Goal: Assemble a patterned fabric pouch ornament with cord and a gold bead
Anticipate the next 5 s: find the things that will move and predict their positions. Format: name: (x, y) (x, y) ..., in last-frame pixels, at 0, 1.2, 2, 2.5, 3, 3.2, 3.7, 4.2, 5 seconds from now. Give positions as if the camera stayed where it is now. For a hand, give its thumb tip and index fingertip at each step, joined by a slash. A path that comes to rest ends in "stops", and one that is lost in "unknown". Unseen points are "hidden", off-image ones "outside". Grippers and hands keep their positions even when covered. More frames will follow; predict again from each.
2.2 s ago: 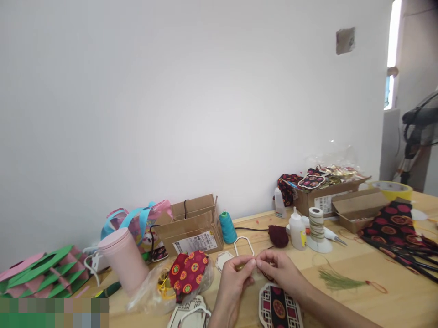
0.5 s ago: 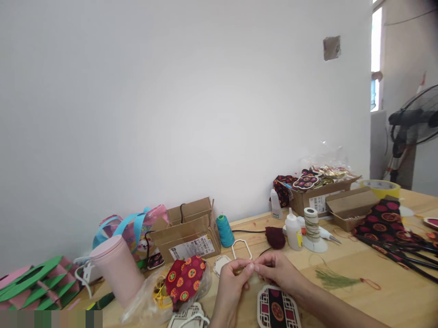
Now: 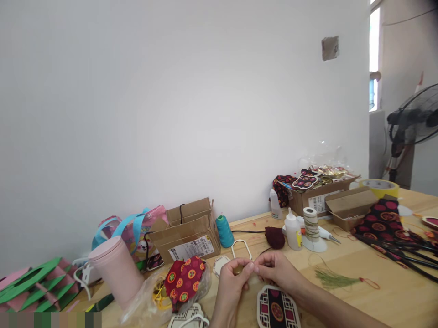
gold bead: (238, 271) (244, 262) (247, 261) (248, 262) (250, 264) (250, 264) (249, 263) (250, 263) (249, 260)
left hand: (254, 263)/(252, 264) (241, 260)/(240, 250) (242, 261)/(242, 256) (245, 263)/(243, 254) (248, 262)/(244, 256) (248, 262)/(243, 256) stops
right hand: (251, 266)/(255, 274) (254, 269)/(253, 276) (256, 266)/(254, 273) (257, 264)/(255, 272) (259, 264)/(254, 269) (256, 262)/(254, 269) (258, 263)/(253, 263) stops

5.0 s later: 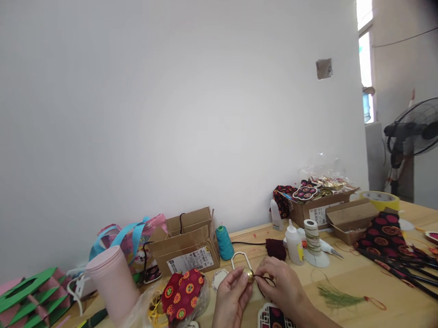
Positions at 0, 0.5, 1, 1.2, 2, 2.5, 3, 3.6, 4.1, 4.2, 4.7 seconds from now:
dark brown cord: (261, 281) (263, 289) (263, 290) (263, 291) (263, 290) stops
left hand: (249, 273)/(243, 269) (255, 279)/(248, 262) (254, 280)/(254, 268) (254, 280)/(252, 268) (257, 276)/(261, 278) (254, 276)/(259, 284) (252, 272)/(253, 275) (256, 274)/(260, 271) (256, 278)/(259, 283) (255, 278)/(257, 281) (255, 278)/(265, 278)
right hand: (260, 276)/(256, 280) (256, 273)/(258, 278) (257, 265)/(265, 282) (256, 270)/(262, 283) (254, 274)/(252, 278) (254, 277)/(252, 274) (256, 264)/(256, 281) (256, 270)/(256, 273) (257, 261)/(258, 279) (256, 265)/(255, 276) (256, 268)/(252, 271)

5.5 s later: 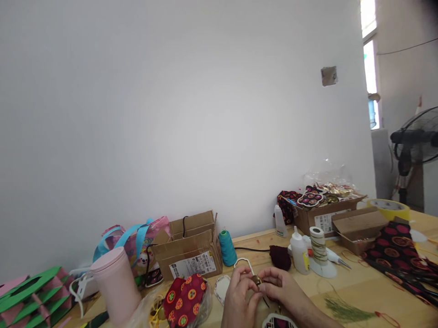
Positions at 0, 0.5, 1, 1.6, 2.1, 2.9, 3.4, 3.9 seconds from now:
gold bead: (256, 281) (257, 281) (257, 281) (257, 283) (258, 277) (257, 287) (257, 287) (254, 292)
dark brown cord: (264, 296) (265, 291) (268, 284) (266, 286) (264, 290) (267, 289) (266, 289) (260, 290)
left hand: (256, 291)/(262, 294) (257, 288)/(260, 279) (256, 289)/(265, 295) (254, 290)/(262, 297) (257, 287)/(257, 285) (249, 291)/(258, 296) (251, 280)/(252, 289) (248, 279)/(250, 285)
right hand: (258, 288)/(259, 279) (260, 287)/(260, 275) (262, 291)/(258, 276) (262, 293)/(258, 278) (264, 288)/(260, 272) (263, 296)/(257, 282) (263, 295)/(258, 281) (259, 301)/(251, 267)

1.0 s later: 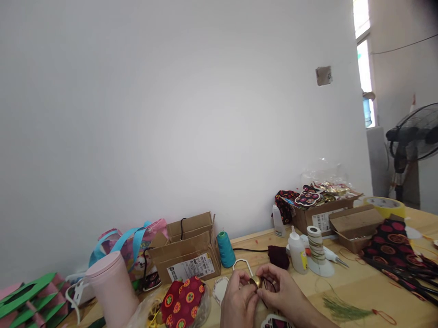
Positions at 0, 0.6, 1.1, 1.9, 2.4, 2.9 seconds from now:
gold bead: (255, 282) (255, 284) (255, 279) (255, 288) (255, 289) (252, 294)
dark brown cord: (266, 285) (264, 287) (262, 292) (265, 290) (264, 290) (258, 292)
left hand: (254, 290)/(263, 297) (252, 292)/(260, 299) (254, 288)/(255, 287) (247, 293)/(256, 298) (249, 282)/(250, 290) (246, 281)/(248, 287)
right hand: (260, 292)/(256, 278) (260, 295)/(256, 280) (262, 290)/(258, 274) (261, 298)/(255, 284) (261, 297)/(256, 283) (257, 303)/(249, 269)

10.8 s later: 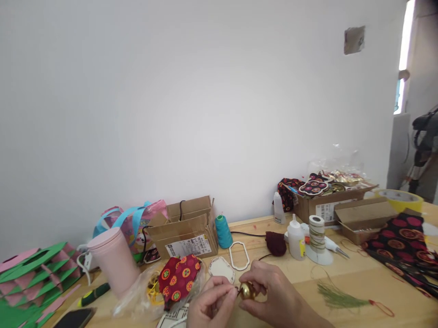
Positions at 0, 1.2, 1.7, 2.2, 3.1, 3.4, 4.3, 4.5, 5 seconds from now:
gold bead: (246, 291) (248, 295) (248, 290) (252, 273) (247, 262) (249, 264) (251, 270) (245, 264) (247, 266)
dark brown cord: (238, 292) (235, 303) (241, 295) (247, 289) (249, 275) (250, 274) (255, 268) (252, 269) (251, 277)
dark patterned fabric pouch: hidden hidden hidden (250, 313) (258, 302) (258, 303) (256, 306) (261, 303) (264, 306)
right hand: (249, 303)/(241, 292) (247, 300)/(241, 293) (245, 298)/(241, 288) (252, 286)/(240, 272) (254, 267)/(251, 269) (256, 258)/(256, 266) (263, 250)/(263, 257) (257, 256)/(260, 258) (250, 267)/(253, 266)

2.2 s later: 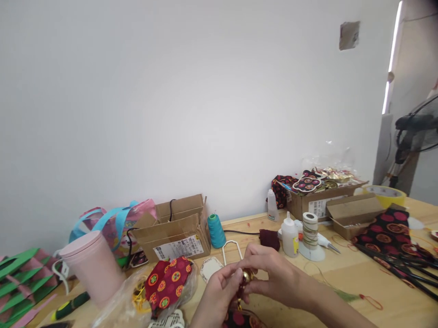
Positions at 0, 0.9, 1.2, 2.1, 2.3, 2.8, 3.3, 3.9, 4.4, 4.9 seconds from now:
gold bead: (245, 276) (241, 263) (242, 265) (245, 272) (238, 265) (240, 268) stops
dark brown cord: (240, 293) (243, 277) (244, 277) (249, 269) (246, 272) (244, 280) (245, 276) (248, 271) stops
dark patterned fabric pouch: (243, 320) (252, 307) (251, 308) (249, 311) (255, 308) (258, 310) (256, 311) (258, 313) stops
left hand: (244, 267)/(252, 266) (239, 261)/(242, 257) (240, 263)/(242, 259) (246, 268)/(246, 264) (240, 265)/(238, 259) (240, 265)/(240, 258) (243, 268)/(239, 258) (247, 273)/(238, 256) stops
right hand: (246, 291)/(232, 277) (248, 269)/(245, 272) (250, 260)/(250, 267) (257, 250)/(257, 258) (251, 257)/(254, 259) (244, 271)/(246, 268) (243, 268)/(243, 271) (252, 269)/(250, 276) stops

